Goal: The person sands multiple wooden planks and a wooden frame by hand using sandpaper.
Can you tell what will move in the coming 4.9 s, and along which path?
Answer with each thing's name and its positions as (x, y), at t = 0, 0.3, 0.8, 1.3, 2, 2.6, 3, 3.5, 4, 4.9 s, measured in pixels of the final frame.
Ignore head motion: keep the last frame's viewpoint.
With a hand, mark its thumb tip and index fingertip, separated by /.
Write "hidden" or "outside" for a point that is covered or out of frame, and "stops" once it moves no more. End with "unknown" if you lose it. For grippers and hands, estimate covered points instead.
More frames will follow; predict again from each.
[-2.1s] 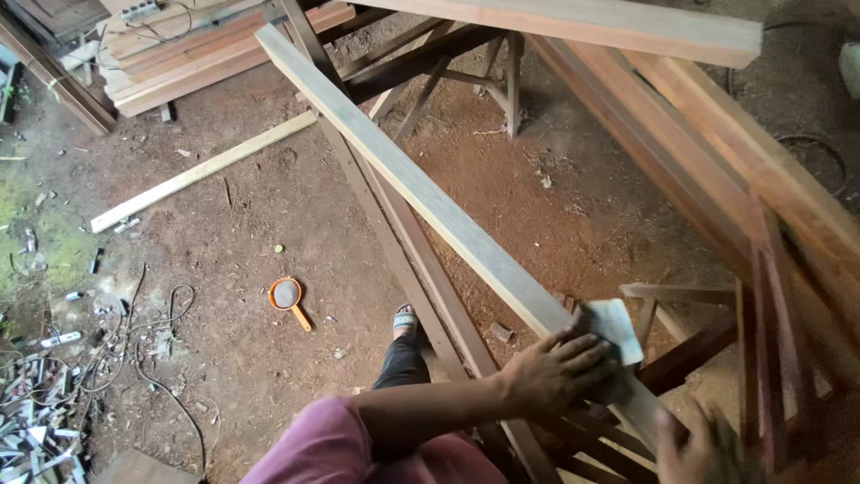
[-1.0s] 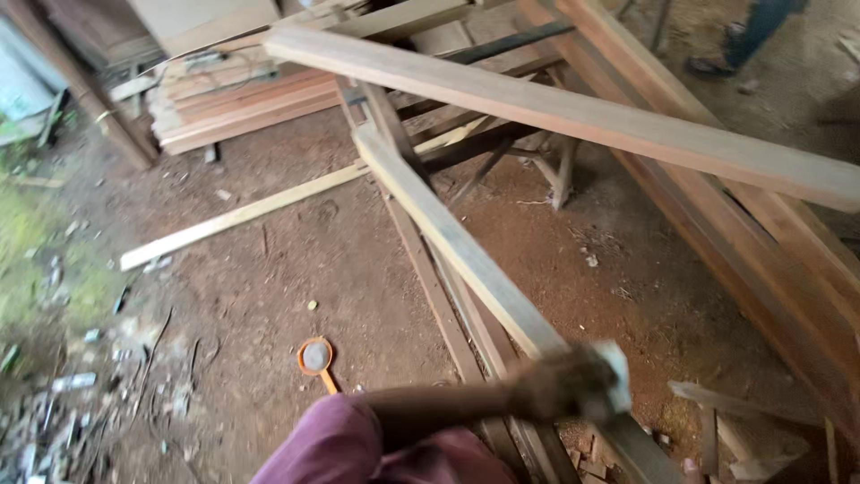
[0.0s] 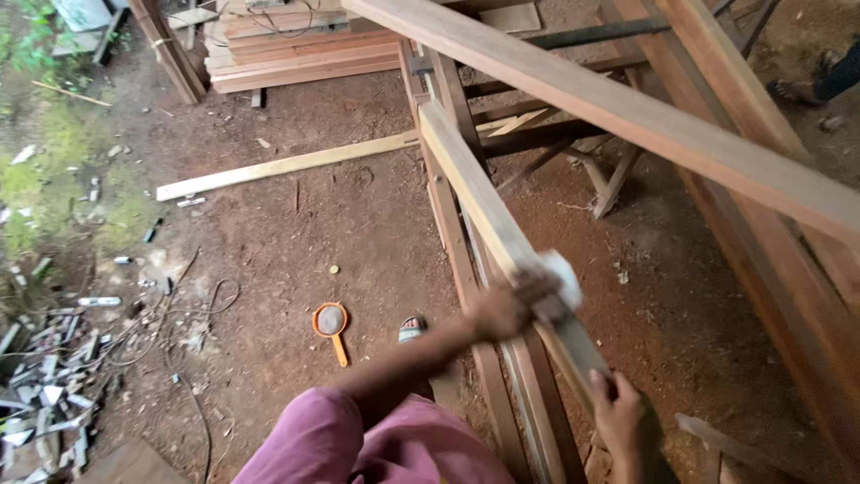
pale greenish wooden beam: (564, 336) (547, 322) (533, 286) (526, 286) (520, 270) (507, 273) (515, 292) (515, 287) (529, 336) (538, 355)
folded sheet of sandpaper: (558, 285) (535, 259) (491, 183) (495, 195) (446, 114) (444, 114) (447, 118) (480, 144) (502, 252) (594, 460)
left hand: (548, 306)/(573, 289) (525, 279)/(543, 250) (495, 219)/(499, 210) (479, 207)/(496, 186) (440, 137)/(456, 128) (425, 132)/(447, 113) (422, 168)/(450, 126) (455, 171)/(472, 180) (476, 166)/(492, 169) (505, 292)/(529, 279)
right hand: (598, 370)/(602, 380) (560, 299)/(563, 301) (524, 253)/(537, 265) (513, 224)/(515, 235) (476, 174)/(485, 188) (458, 167)/(466, 167) (468, 167)/(475, 161) (453, 160)/(471, 148) (513, 263)/(534, 258) (626, 437)/(627, 450)

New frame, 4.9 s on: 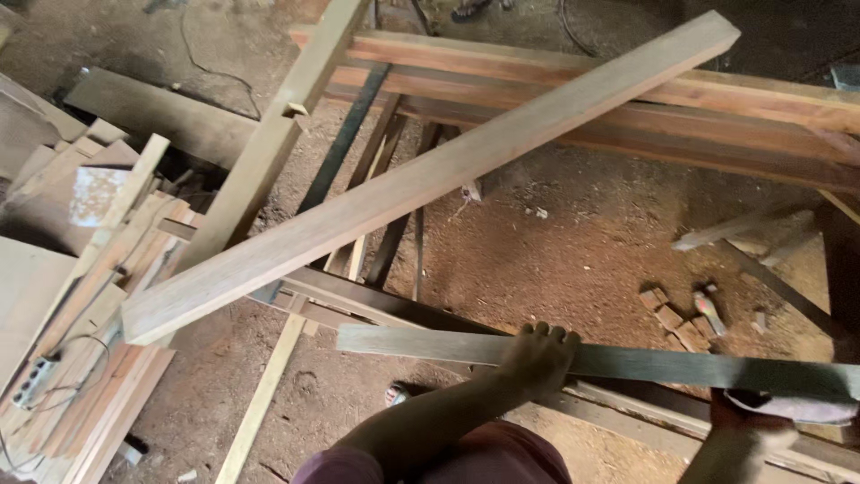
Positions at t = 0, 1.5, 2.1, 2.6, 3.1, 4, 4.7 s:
pale greenish wooden beam: (625, 364) (430, 167) (403, 184) stops
folded sheet of sandpaper: (786, 406) (398, 191) (474, 326) (522, 448) outside outside outside
left hand: (570, 370)/(568, 338) (312, 232)/(292, 183) (142, 316)/(288, 234) unknown
right hand: (778, 364)/(784, 367) (415, 188)/(415, 175) (484, 316)/(483, 302) (569, 454)/(543, 426) outside outside outside

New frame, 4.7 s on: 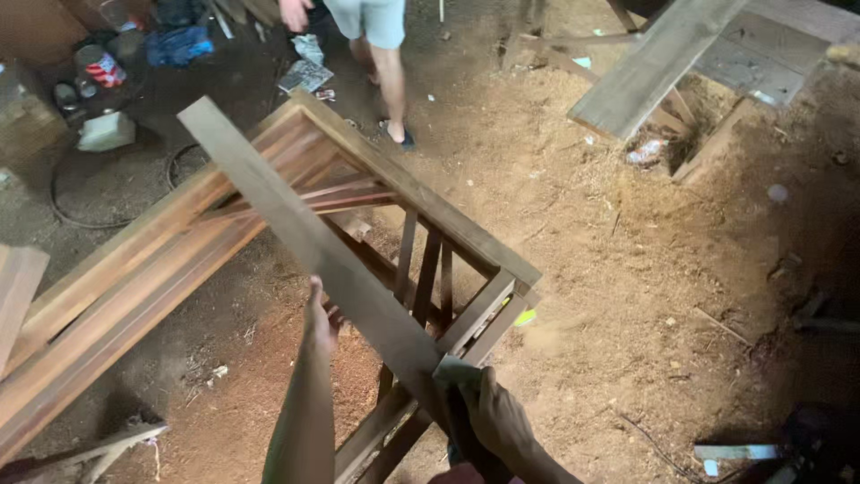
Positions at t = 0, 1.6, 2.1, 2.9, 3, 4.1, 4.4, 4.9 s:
flat gray-brown wooden plank: (343, 280) (278, 369) (315, 349) (292, 364) (270, 390) (256, 408) (282, 396) (306, 373)
folded sheet of sandpaper: (460, 383) (345, 199) (355, 225) (317, 314) (300, 318) outside (218, 433) (265, 386)
left hand: (313, 258)/(336, 274) (229, 413)/(256, 379) (273, 408)/(299, 382) (303, 446)/(245, 435) outside outside outside outside
right hand: (462, 380)/(480, 371) (326, 199)/(340, 188) (343, 207)/(350, 193) (320, 304)/(303, 295) (318, 358)/(300, 304) outside (223, 480)/(204, 448) (274, 436)/(251, 415)

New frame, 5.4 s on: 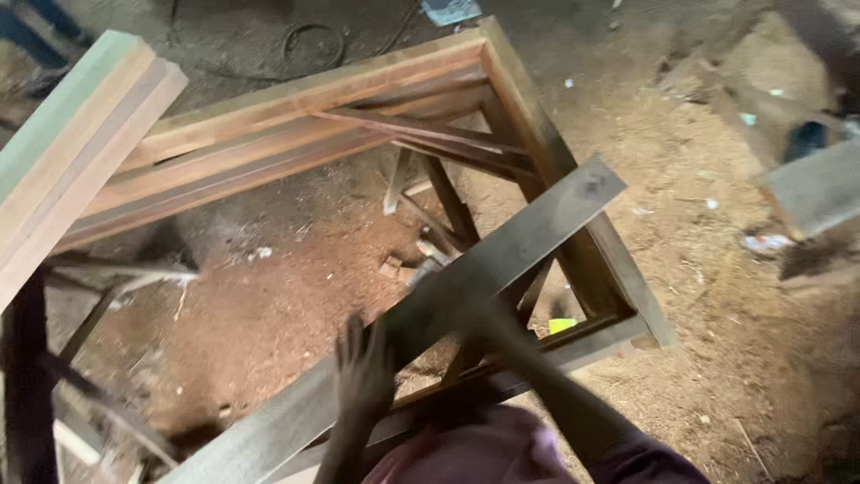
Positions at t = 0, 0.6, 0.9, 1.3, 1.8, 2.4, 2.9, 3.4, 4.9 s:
flat gray-brown wooden plank: (396, 336) (425, 319) (424, 318) (443, 303) (446, 310) (433, 316) (431, 314) (430, 308) (360, 322)
folded sheet of sandpaper: (433, 282) (487, 247) (484, 249) (580, 187) (615, 180) (548, 220) (522, 229) (497, 256) (232, 413)
left hand: (390, 349)/(377, 313) (433, 312)/(406, 290) (431, 304)/(410, 291) (490, 274)/(470, 249) (487, 280)/(469, 255) (512, 302)/(487, 252) (523, 289)/(487, 244) (532, 302)/(500, 244) (237, 403)/(182, 409)
right hand: (447, 320)/(432, 293) (516, 267)/(503, 242) (513, 270)/(498, 246) (564, 231)/(556, 204) (586, 226)/(580, 199) (570, 238)/(559, 214) (545, 254)/(533, 215) (520, 289)/(505, 248) (365, 274)/(387, 267)

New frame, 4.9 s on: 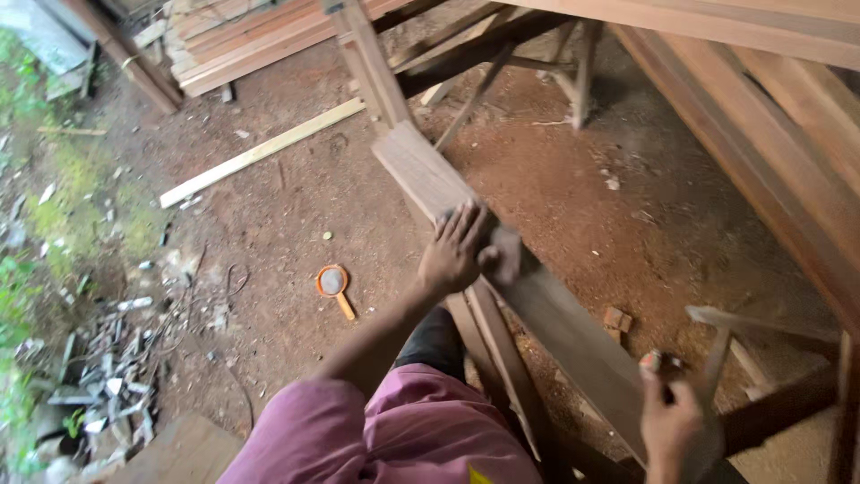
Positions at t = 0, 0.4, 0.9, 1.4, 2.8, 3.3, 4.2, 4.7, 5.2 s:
flat gray-brown wooden plank: (585, 352) (555, 305) (513, 279) (497, 260) (493, 244) (478, 234) (491, 236) stops
folded sheet of sandpaper: (494, 253) (486, 229) (442, 181) (462, 205) (457, 176) (453, 167) (450, 169) (450, 170) (443, 150)
left hand: (503, 256)/(496, 210) (489, 234)/(487, 191) (447, 184)/(437, 144) (449, 206)/(455, 163) (460, 200)/(455, 158) (453, 177)/(444, 145) (425, 165)/(415, 141) (450, 184)/(453, 163) (431, 170)/(437, 140)
right hand: (652, 361)/(665, 386) (536, 277)/(564, 267) (487, 214)/(493, 215) (490, 172)/(484, 170) (490, 163)/(486, 162) (469, 162)/(483, 139) (467, 174)/(489, 138) (468, 193)/(463, 168) (450, 164)/(426, 144)

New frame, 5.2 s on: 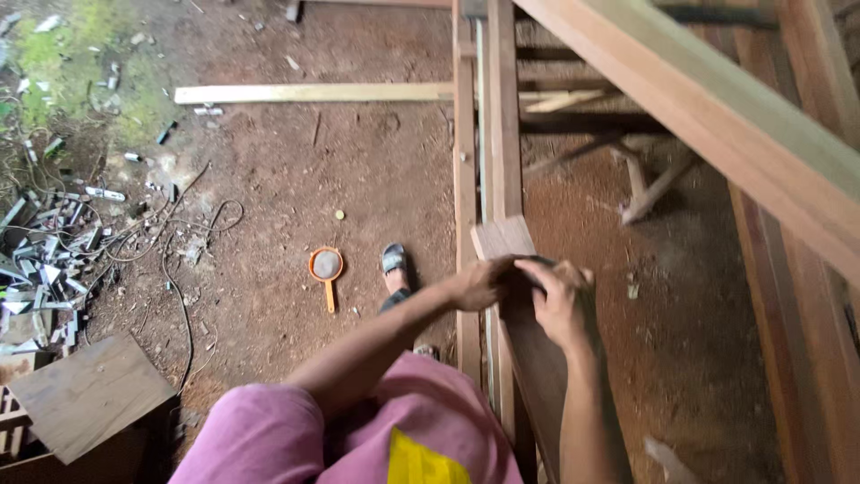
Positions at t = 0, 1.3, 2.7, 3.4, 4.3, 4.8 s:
flat gray-brown wooden plank: (540, 383) outside outside outside outside outside
folded sheet of sandpaper: (531, 272) (508, 301) outside outside outside outside
left hand: (509, 283)/(528, 253) (504, 259)/(524, 234) (435, 430)/(510, 414) outside outside outside
right hand: (532, 291)/(519, 261) (488, 285)/(534, 276) (548, 476)/outside outside outside outside

